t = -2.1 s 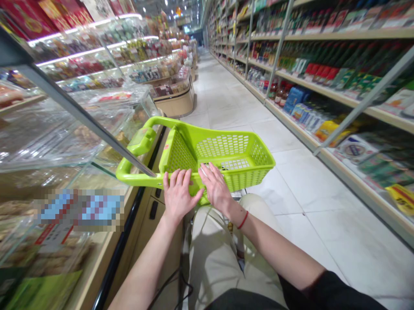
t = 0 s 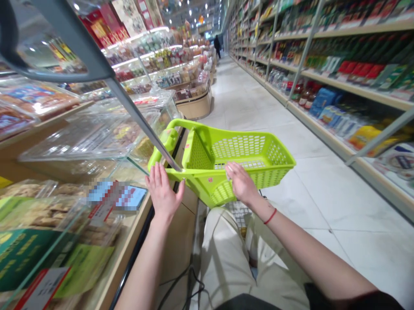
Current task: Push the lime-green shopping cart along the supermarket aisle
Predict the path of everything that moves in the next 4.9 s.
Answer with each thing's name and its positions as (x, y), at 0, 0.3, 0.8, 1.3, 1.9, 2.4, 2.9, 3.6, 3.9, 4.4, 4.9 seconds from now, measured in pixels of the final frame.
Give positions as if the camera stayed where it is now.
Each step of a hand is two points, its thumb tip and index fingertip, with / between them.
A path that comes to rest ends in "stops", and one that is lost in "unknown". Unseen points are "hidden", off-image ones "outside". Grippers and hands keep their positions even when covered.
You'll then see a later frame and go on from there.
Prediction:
lime-green shopping cart: (223, 160) (223, 161) (231, 156) (240, 153) stops
small white wipe: (228, 175) hidden hidden hidden (237, 170) (235, 168) (239, 175) (239, 178) (239, 178) (239, 178) (237, 172)
left hand: (183, 181)/(162, 164) (184, 178)/(173, 162) (200, 179)/(191, 162) (207, 175)/(203, 157) (206, 172)/(208, 158) (204, 172)/(209, 160) (202, 173)/(208, 159) stops
right hand: (234, 178)/(224, 167) (204, 175)/(193, 166) (228, 172)/(219, 163) (223, 173)/(210, 159) (221, 179)/(215, 165) (215, 179)/(203, 174) (226, 192)/(215, 187) (230, 195)/(218, 191) (224, 185)/(211, 184) (229, 194)/(217, 191) (228, 186)/(216, 184)

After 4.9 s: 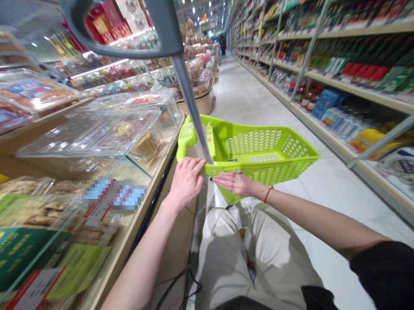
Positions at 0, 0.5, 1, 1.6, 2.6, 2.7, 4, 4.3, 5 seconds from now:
small white wipe: (237, 173) (238, 178) (239, 182) (233, 175) (237, 182) (236, 179) hidden (221, 164) (238, 170)
right hand: (228, 187)/(215, 184) (228, 183)/(214, 182) (230, 198)/(217, 195) (222, 191)/(210, 189) (229, 199)/(218, 197) (229, 197)/(217, 196) (234, 179)/(222, 175) (228, 165)/(215, 157) (236, 169)/(229, 160)

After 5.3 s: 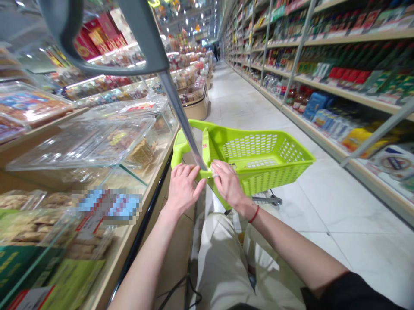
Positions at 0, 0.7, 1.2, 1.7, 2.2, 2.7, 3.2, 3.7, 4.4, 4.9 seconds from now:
lime-green shopping cart: (239, 159) (238, 160) (237, 159) (237, 159) (237, 159) (236, 159) (235, 159) (233, 159) (228, 160) (227, 160)
small white wipe: (214, 173) (220, 173) (223, 174) (227, 175) (230, 176) (236, 171) hidden hidden hidden hidden
left hand: (205, 179)/(202, 169) (206, 180)/(200, 169) (205, 180)/(200, 169) (205, 180)/(200, 168) (204, 179)/(198, 167) (200, 181)/(193, 164) (229, 183)/(222, 163) (231, 185)/(219, 165) (228, 189)/(216, 168) (227, 192)/(215, 170)
right hand: (216, 174)/(209, 164) (224, 176)/(215, 164) (230, 176)/(220, 165) (214, 177)/(203, 165) (233, 176)/(225, 163) (241, 176)/(230, 165) (225, 177)/(217, 165) (240, 175)/(231, 165) (245, 174)/(236, 166) (235, 177)/(224, 167)

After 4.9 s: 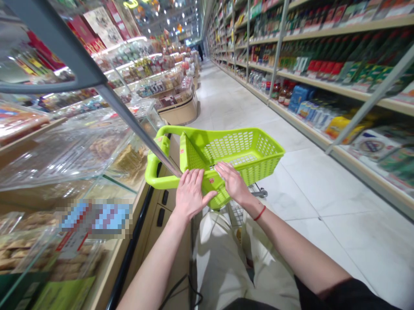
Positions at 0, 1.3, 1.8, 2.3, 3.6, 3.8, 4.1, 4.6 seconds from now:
left hand: (217, 192)/(204, 171) (215, 190)/(204, 170) (215, 188)/(202, 170) (225, 185)/(214, 167) stops
right hand: (224, 175)/(213, 167) (222, 175)/(211, 167) (238, 169)/(229, 164) (224, 175)/(214, 167) (229, 174)/(219, 166) (218, 179)/(210, 168) (235, 172)/(225, 166) (219, 179)/(209, 169)

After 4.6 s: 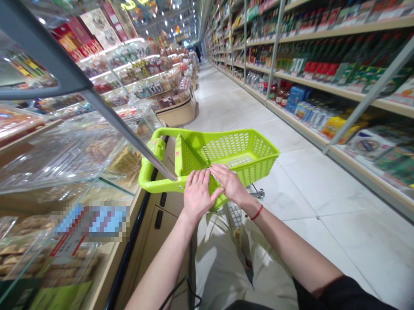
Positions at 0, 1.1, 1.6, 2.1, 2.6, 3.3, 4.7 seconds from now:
left hand: (223, 188)/(211, 170) (221, 190)/(209, 171) (230, 183)/(218, 166) (230, 184)/(218, 168) (227, 186)/(214, 169) (225, 186)/(213, 170) (227, 189)/(213, 170)
right hand: (217, 180)/(207, 170) (237, 173)/(226, 166) (224, 177)/(217, 168) (245, 170)/(236, 163) (227, 178)/(217, 169) (222, 180)/(213, 170) (240, 172)/(231, 164)

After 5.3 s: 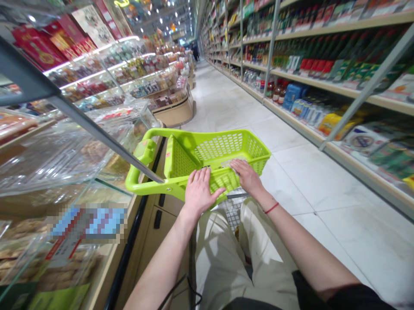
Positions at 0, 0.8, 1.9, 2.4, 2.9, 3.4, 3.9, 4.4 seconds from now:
left hand: (225, 188)/(211, 169) (225, 188)/(211, 169) (226, 180)/(211, 167) (232, 176)/(226, 165) (233, 178)/(226, 165) stops
right hand: (239, 171)/(228, 164) (235, 172)/(224, 166) (243, 168)/(234, 163) (236, 171)/(226, 164) (246, 168)/(237, 161) (244, 169)/(234, 162) (237, 170)/(227, 164) (250, 166)/(241, 159)

